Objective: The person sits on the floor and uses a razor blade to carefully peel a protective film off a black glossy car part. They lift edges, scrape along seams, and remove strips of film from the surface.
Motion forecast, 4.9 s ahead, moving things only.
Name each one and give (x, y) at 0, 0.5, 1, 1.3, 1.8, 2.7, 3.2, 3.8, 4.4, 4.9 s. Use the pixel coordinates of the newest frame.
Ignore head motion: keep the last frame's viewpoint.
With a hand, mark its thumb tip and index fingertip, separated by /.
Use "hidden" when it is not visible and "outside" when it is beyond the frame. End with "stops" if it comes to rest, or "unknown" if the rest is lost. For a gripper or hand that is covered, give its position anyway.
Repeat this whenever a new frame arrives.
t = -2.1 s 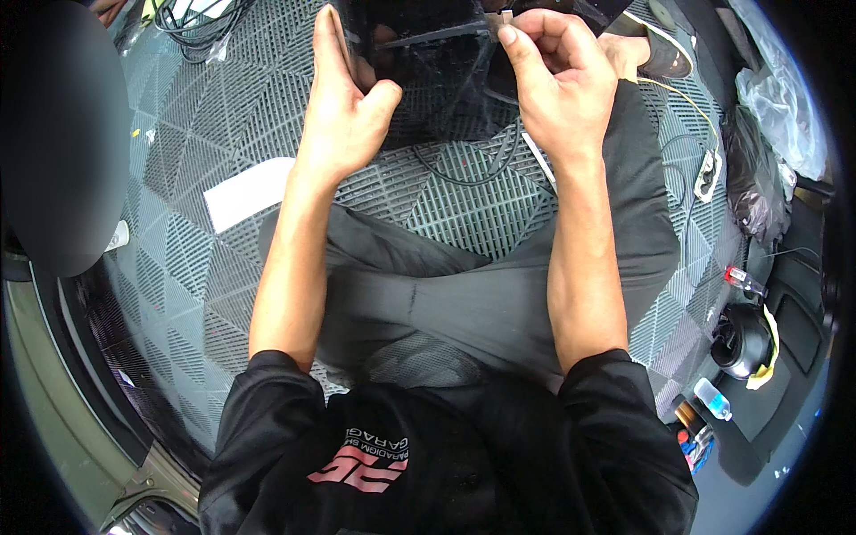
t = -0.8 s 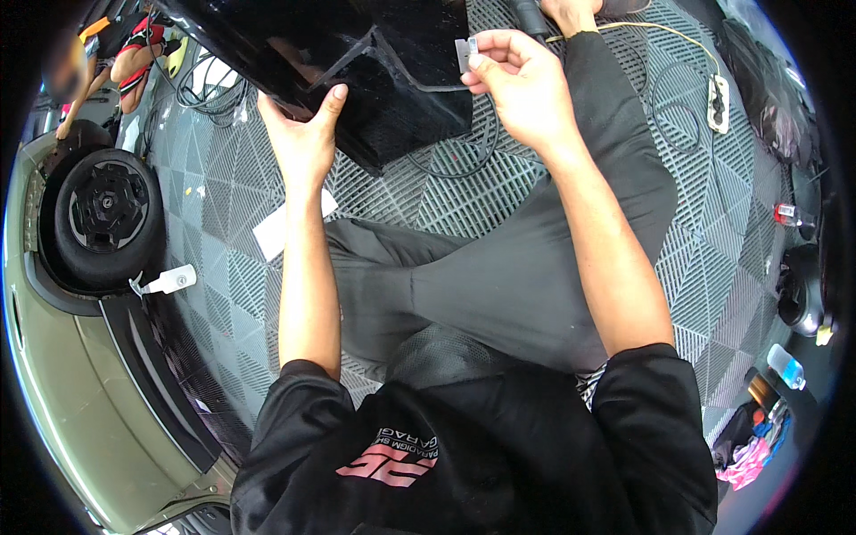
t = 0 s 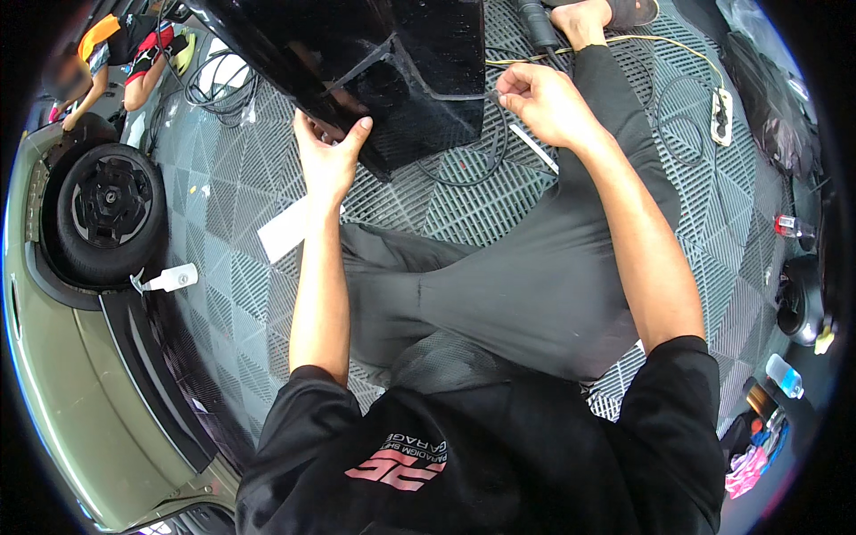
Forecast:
razor blade: (492, 96) (456, 97) (454, 108) (456, 113) (430, 65) (423, 41) (478, 46) (488, 100) (493, 91) (493, 90)
glossy black car part: (381, 56) (381, 61) (388, 65) (387, 64) (387, 63) (388, 72) (387, 64) (378, 65) (382, 77) (385, 85)
left hand: (371, 121)/(311, 96) (359, 104)/(295, 83) (354, 78)/(284, 77) (357, 84)/(287, 77) (361, 88)/(287, 77) (360, 89)/(294, 77) (359, 104)/(285, 86) (361, 100)/(316, 84) (369, 105)/(331, 91) (367, 105)/(331, 90)
right hand: (504, 98)/(504, 87) (466, 97)/(468, 95) (458, 107)/(458, 102) (459, 113)/(458, 109) (437, 68)/(436, 60) (437, 43)/(432, 34) (487, 53)/(485, 44) (499, 107)/(496, 100) (504, 97)/(500, 92) (502, 94)/(500, 87)

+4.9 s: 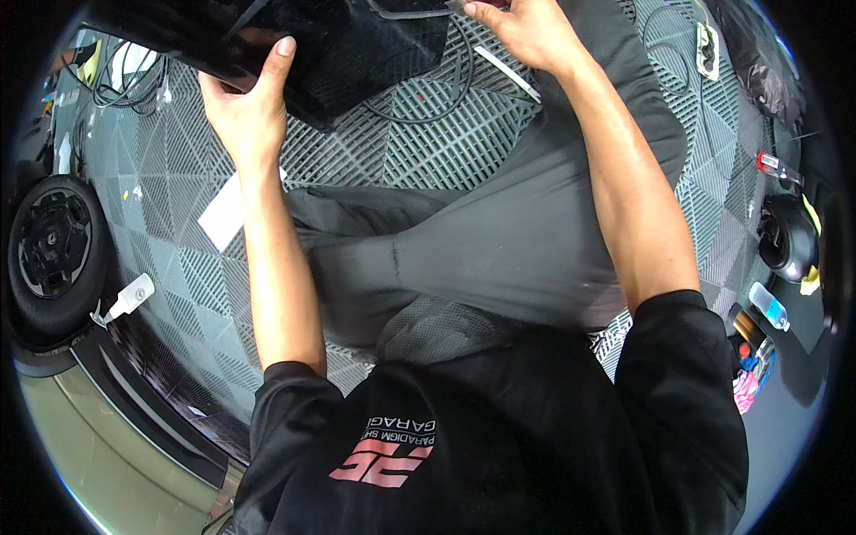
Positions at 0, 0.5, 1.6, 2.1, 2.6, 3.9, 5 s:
glossy black car part: (314, 13) (319, 19) (325, 26) (325, 28) (329, 30) (337, 32) (341, 34)
left hand: (293, 42)/(244, 36) (294, 45)/(246, 39) (289, 45)/(254, 39) (287, 48)/(255, 44) (289, 48)/(257, 43) (295, 53)/(266, 50) (297, 54)/(263, 52)

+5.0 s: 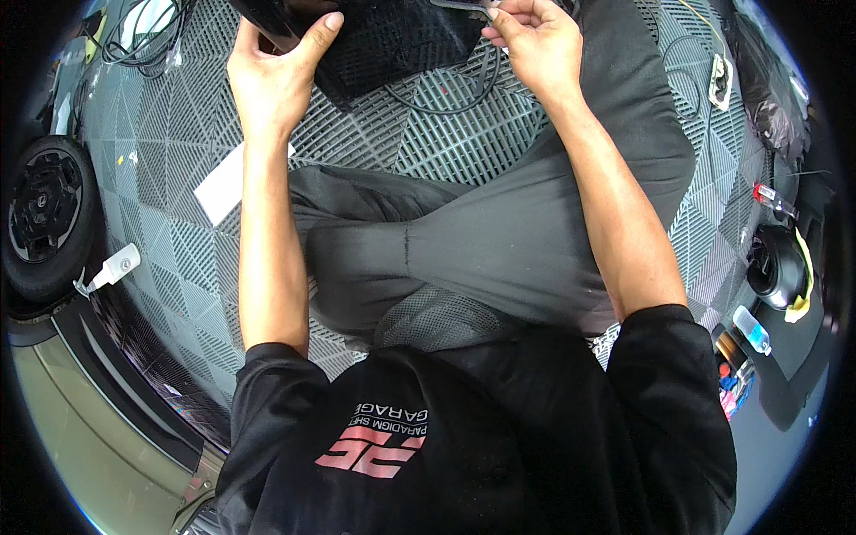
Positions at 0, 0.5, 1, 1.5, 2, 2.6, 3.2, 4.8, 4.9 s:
razor blade: (483, 12) (477, 12) (470, 13) (454, 11) (447, 12) (443, 12) stops
left hand: (335, 25)/(296, 19) (335, 23)/(299, 18) (335, 25)/(298, 19) (349, 10)/(307, 7) stops
right hand: (494, 13)/(497, 12) (489, 12)/(492, 11) (480, 10)/(483, 12) (467, 11)/(471, 12) (466, 15)/(469, 12) (462, 14)/(465, 8) (460, 13)/(464, 8) stops

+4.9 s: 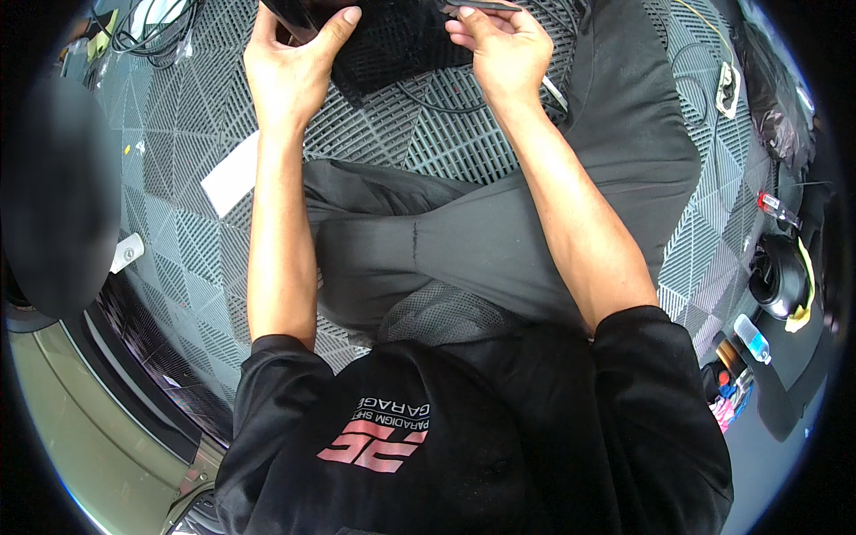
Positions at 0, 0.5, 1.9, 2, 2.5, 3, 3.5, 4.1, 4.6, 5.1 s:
razor blade: (451, 11) (448, 11) (456, 12) (456, 13) (457, 11) (468, 3) stops
strip of protective film: (468, 4) (467, 4) (464, 4) (465, 5) (457, 3) (454, 4) (451, 3) stops
left hand: (366, 8)/(325, 3) (365, 8)/(321, 1) (366, 9)/(323, 2) (367, 10)/(325, 3) (362, 12)/(318, 3) (365, 9)/outside (358, 19)/(317, 9) stops

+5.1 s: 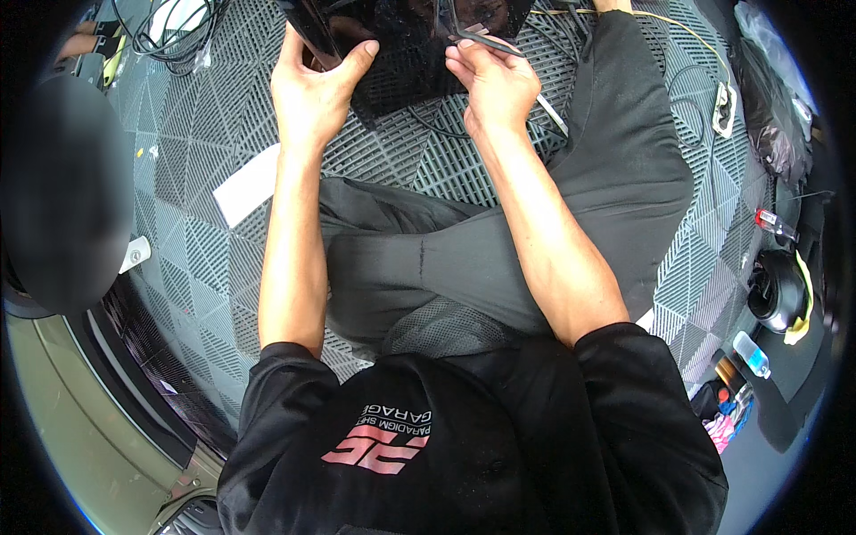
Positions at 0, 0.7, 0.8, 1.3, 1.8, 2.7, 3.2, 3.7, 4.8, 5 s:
glossy black car part: (407, 25) (405, 11) (403, 10) (403, 8) (403, 9) (403, 9) (400, 4) (406, 2) stops

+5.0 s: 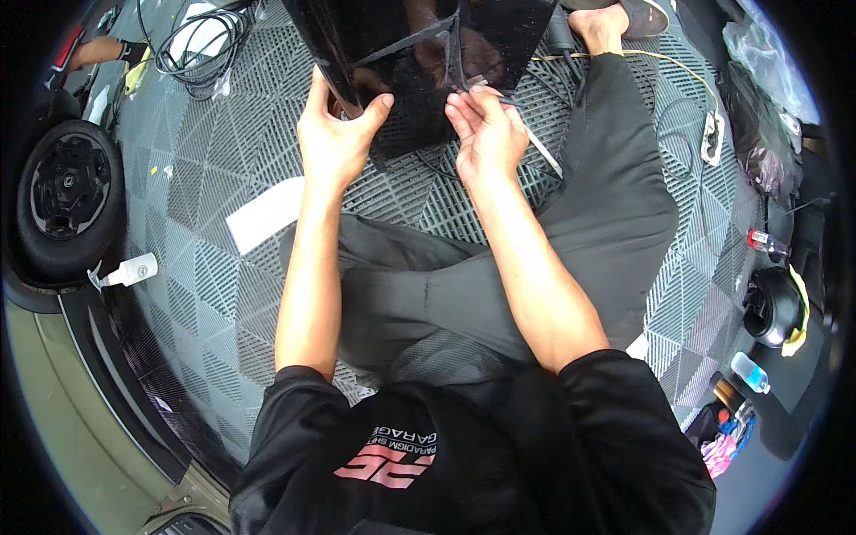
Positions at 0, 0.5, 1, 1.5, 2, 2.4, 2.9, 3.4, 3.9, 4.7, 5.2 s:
razor blade: (476, 83) (473, 79) (474, 82) (473, 80) (474, 84) (477, 89) (482, 92) (481, 90) (565, 71) hidden hidden
glossy black car part: (421, 51) (415, 50) (416, 49) (413, 46) (411, 47) (407, 49) (405, 41) (405, 41) (405, 41) (398, 37) (393, 37)
left hand: (389, 98)/(358, 72) (387, 98)/(362, 79) (388, 95)/(363, 79) (387, 95)/(362, 79) (387, 97)/(359, 77) (388, 98)/(358, 76) (366, 145)/(311, 135) (447, 98)/(465, 95) (457, 93)/(464, 94) (456, 93)/(461, 97) (460, 104)/(466, 109)
right hand: (478, 88)/(479, 88) (474, 82)/(476, 82) (469, 86)/(480, 85) (471, 83)/(479, 85) (477, 90)/(476, 89) (481, 94)/(481, 91) (483, 96)/(488, 97) (482, 93)/(490, 94) (572, 63)/(571, 48) (506, 58)/(514, 65) (507, 58)/(510, 61)

